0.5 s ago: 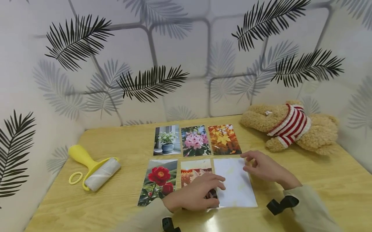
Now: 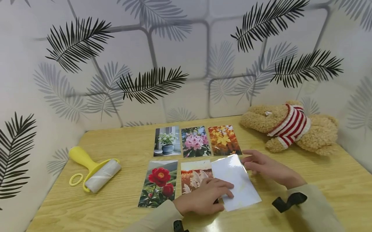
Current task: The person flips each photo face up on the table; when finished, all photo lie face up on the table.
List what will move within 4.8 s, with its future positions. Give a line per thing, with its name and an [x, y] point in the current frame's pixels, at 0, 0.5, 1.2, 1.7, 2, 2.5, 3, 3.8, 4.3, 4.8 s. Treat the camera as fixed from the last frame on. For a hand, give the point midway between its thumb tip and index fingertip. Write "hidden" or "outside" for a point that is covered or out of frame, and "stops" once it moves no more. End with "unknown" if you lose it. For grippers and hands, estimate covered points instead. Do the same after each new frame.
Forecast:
photo of a dark car in a red desert (white back): [235, 182] [239, 187] [240, 181] [235, 178] [234, 178] [240, 182] [244, 188] [249, 190] [243, 189] [238, 185]
left hand: [226, 195] [227, 197] [220, 165] [220, 164] [220, 163] [227, 166] [235, 184] [238, 203] [234, 201] [229, 196]
right hand: [240, 154] [239, 167] [241, 168] [238, 163] [235, 166] [229, 157] [231, 156] [246, 168] [242, 172] [238, 169]

